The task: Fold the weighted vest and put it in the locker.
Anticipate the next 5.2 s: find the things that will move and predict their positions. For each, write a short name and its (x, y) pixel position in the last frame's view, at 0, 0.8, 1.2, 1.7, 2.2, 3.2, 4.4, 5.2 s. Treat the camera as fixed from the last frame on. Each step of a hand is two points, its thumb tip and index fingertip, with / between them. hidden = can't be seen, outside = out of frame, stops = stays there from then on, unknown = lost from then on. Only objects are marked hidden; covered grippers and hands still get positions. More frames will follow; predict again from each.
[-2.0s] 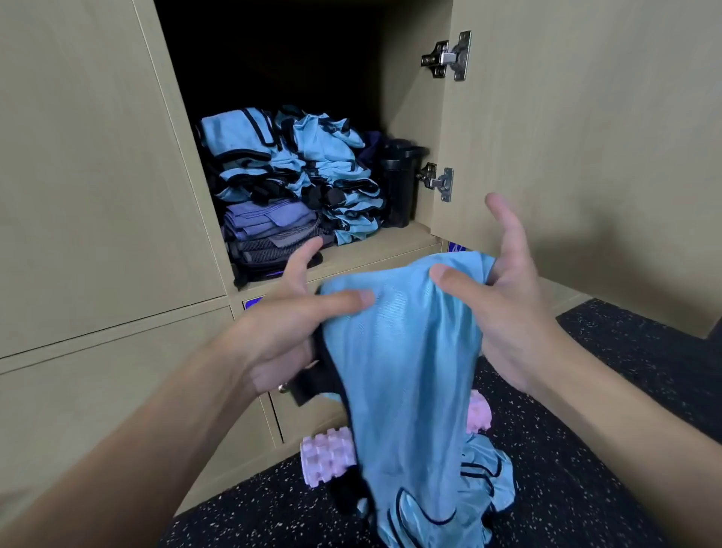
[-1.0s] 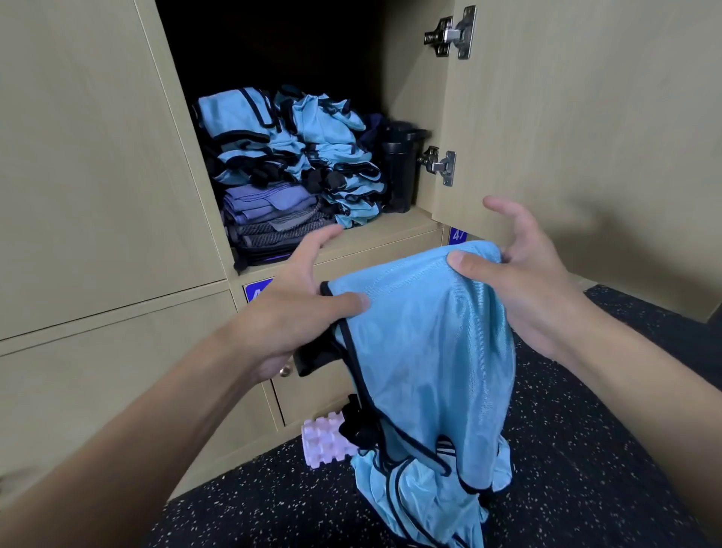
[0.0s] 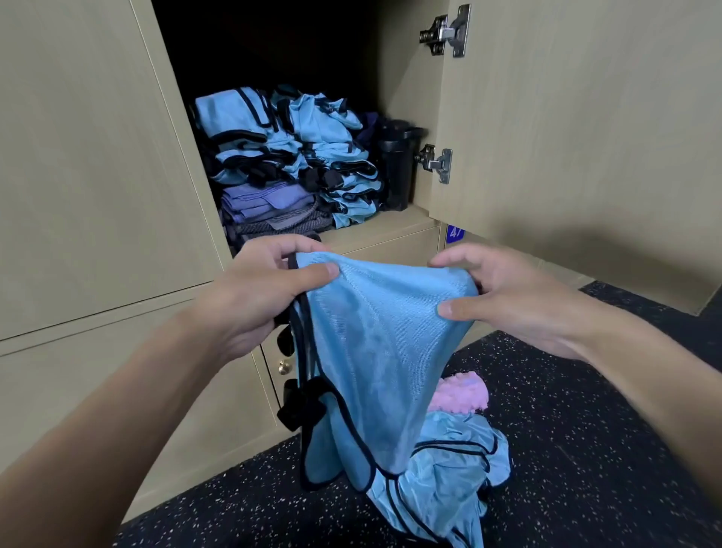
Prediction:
light blue vest with black trim: (372, 356) (406, 377) (396, 389) (378, 335) (410, 351) (409, 325) (430, 297) (360, 143)
left hand: (339, 271)/(338, 261) (361, 289)/(320, 308) (397, 284)/(376, 316) (359, 254)/(368, 227) (412, 295)/(350, 218) (405, 283)/(378, 235) (411, 311)/(413, 265) (353, 148)/(329, 99)
right hand: (435, 316)/(422, 277) (454, 283)/(469, 291) (408, 312)/(400, 257) (385, 312)/(420, 225) (408, 272)/(445, 206) (424, 274)/(428, 226) (444, 329)/(423, 263) (375, 132)/(394, 84)

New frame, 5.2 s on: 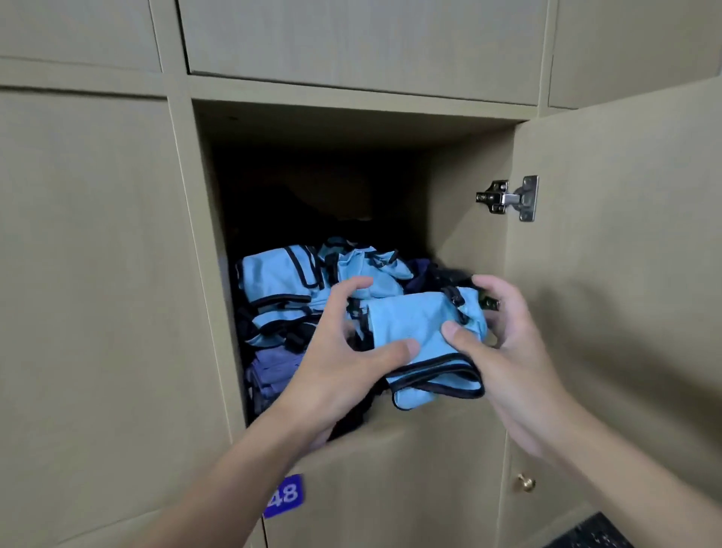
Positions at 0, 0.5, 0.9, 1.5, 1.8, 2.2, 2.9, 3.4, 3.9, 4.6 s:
light blue vest with black trim: (426, 339) (360, 208) (350, 238) (348, 258) (350, 251) (352, 242) hidden hidden hidden (381, 296)
left hand: (418, 348)/(389, 287) (354, 220)/(339, 194) (347, 253)/(333, 231) (350, 269)/(331, 247) (351, 261)/(330, 238) (353, 252)/(331, 225) outside outside outside (420, 488)/(439, 498)
right hand: (445, 323)/(469, 273) (371, 219)/(371, 214) (355, 258)/(359, 228) (358, 277)/(367, 252) (364, 270)/(373, 241) (370, 264)/(382, 232) outside/(499, 536) outside outside outside

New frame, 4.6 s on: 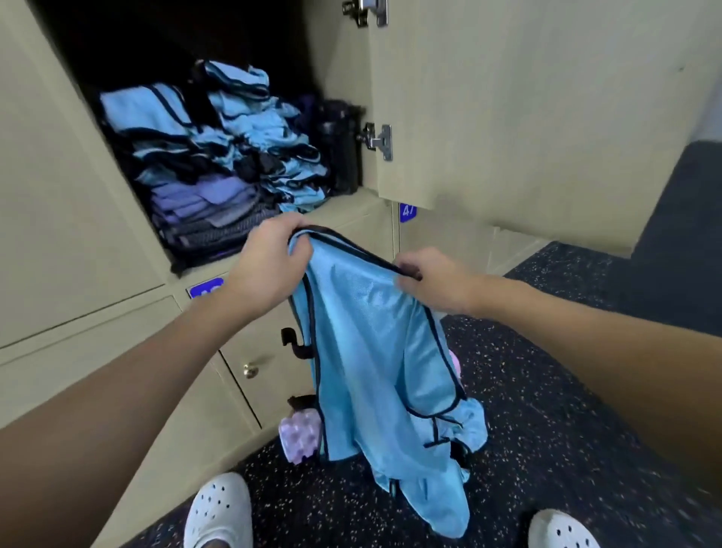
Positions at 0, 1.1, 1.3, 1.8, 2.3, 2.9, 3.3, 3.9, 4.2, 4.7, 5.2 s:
light blue vest with black trim: (367, 350) (361, 358) (389, 368) (338, 330) (377, 367) (330, 341) (358, 371) (380, 378) (386, 390) (381, 386) (399, 407)
left hand: (298, 236)/(313, 241) (309, 242)/(294, 215) (374, 293)/(369, 253) (291, 203)/(286, 229) (365, 246)/(368, 250) (276, 186)/(276, 218) (345, 243)/(346, 240) (375, 300)/(370, 237) (331, 261)/(331, 266) (368, 291)/(375, 283) (374, 309)/(376, 271)
right hand: (397, 279)/(403, 289) (391, 251)/(391, 259) (364, 244)/(360, 254) (393, 260)/(402, 262) (363, 249)/(363, 225) (341, 286)/(347, 277) (352, 277)/(357, 275) (350, 287)/(359, 288) (354, 286)/(366, 288) (355, 292)/(359, 286) (362, 284)/(362, 279)

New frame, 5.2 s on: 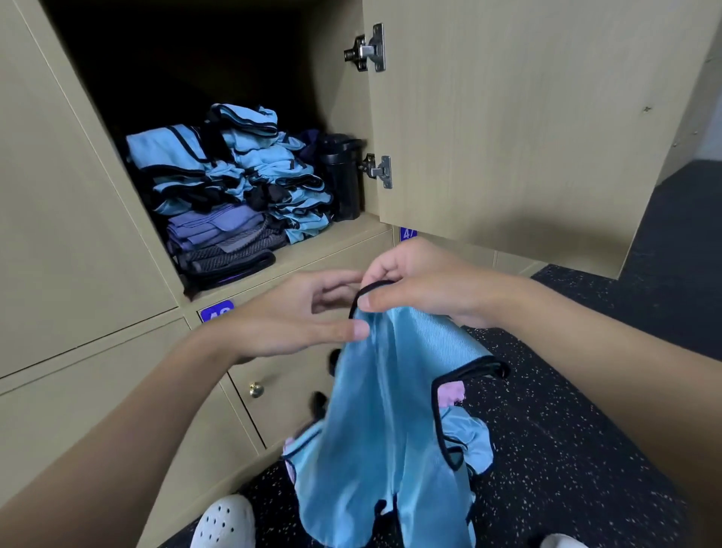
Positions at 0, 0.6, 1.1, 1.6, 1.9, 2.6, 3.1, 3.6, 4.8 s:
light blue vest with black trim: (389, 418) (348, 395) (392, 424) (334, 393) (329, 403) (333, 390) (374, 409) (337, 386) (347, 411)
left hand: (372, 331)/(375, 295) (349, 316)/(347, 316) (375, 279)/(372, 268) (299, 227)/(293, 235) (352, 255)/(344, 264) (286, 217)/(284, 229) (342, 301)/(319, 311) (259, 235)/(253, 252) (359, 329)/(358, 300)
right hand: (361, 307)/(361, 302) (380, 283)/(384, 279) (370, 290)/(365, 237) (358, 290)/(376, 295) (342, 270)/(352, 275) (336, 312)/(338, 316) (350, 308)/(350, 315) (374, 299)/(375, 304) (378, 303)/(369, 289)

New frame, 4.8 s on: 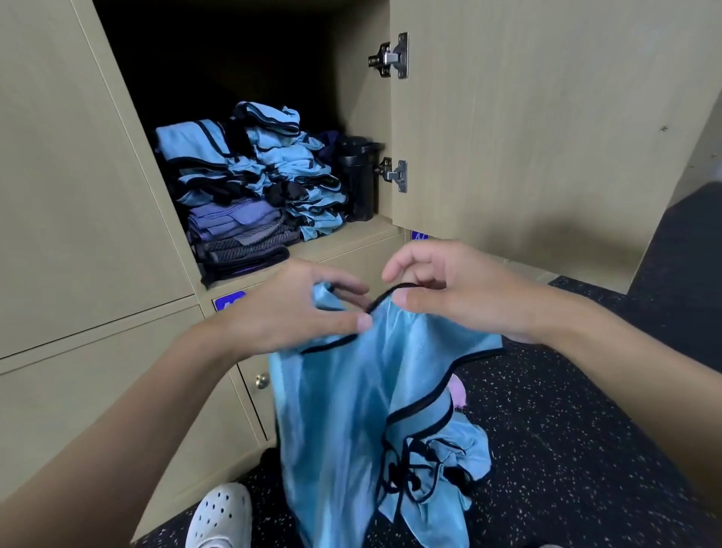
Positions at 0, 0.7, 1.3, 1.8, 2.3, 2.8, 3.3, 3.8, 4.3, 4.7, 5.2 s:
light blue vest with black trim: (355, 401) (361, 395) (369, 397) (395, 352) (421, 327) (391, 330) (385, 328) (394, 341) (369, 340) (409, 363) (362, 342)
left hand: (371, 324)/(372, 297) (350, 286)/(345, 297) (370, 253)/(366, 246) (345, 227)/(344, 226) (369, 224)/(353, 217) (327, 190)/(315, 174) (364, 235)/(322, 182) (366, 236)/(298, 170) (320, 220)/(321, 198) (391, 269)/(388, 239) (324, 213)/(318, 204)
right hand: (392, 300)/(383, 286) (414, 270)/(400, 274) (385, 285)/(391, 290) (384, 223)/(392, 232) (394, 178)/(405, 196) (415, 177)/(426, 147) (391, 202)/(419, 125) (396, 221)/(424, 129) (400, 238)/(407, 152) (388, 241)/(406, 141) (379, 272)/(411, 186)

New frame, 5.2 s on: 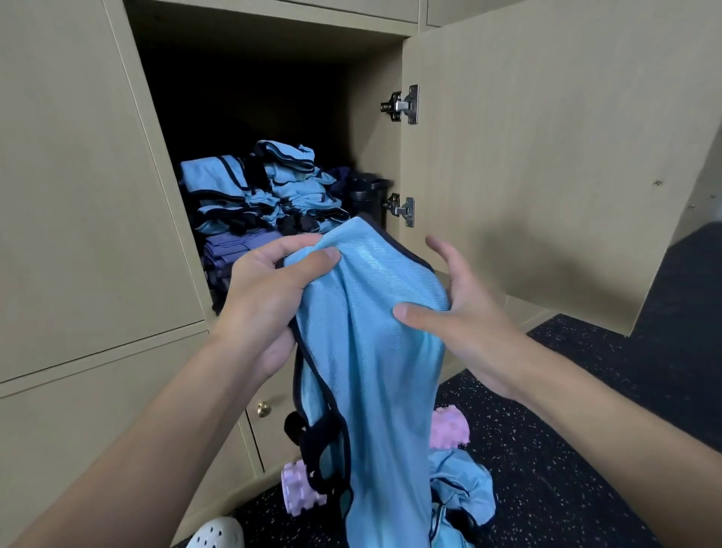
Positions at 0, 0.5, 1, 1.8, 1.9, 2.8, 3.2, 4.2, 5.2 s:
light blue vest with black trim: (370, 379) (381, 395) (407, 399) (408, 406) (403, 407) (376, 394) (392, 418) (398, 443) (413, 414)
left hand: (339, 253)/(333, 244) (361, 278)/(326, 283) (352, 286)/(309, 265) (339, 319)/(329, 257) (334, 314)/(334, 271) (338, 305)/(330, 285) (338, 362)/(349, 338) (370, 329)/(347, 356) (407, 316)/(354, 294)
right hand: (388, 310)/(420, 229) (386, 281)/(443, 197) (394, 301)/(435, 212) (421, 279)/(460, 214) (413, 286)/(457, 222) (433, 305)/(431, 291) (431, 335)/(430, 301) (414, 346)/(415, 344) (397, 308)/(426, 253)

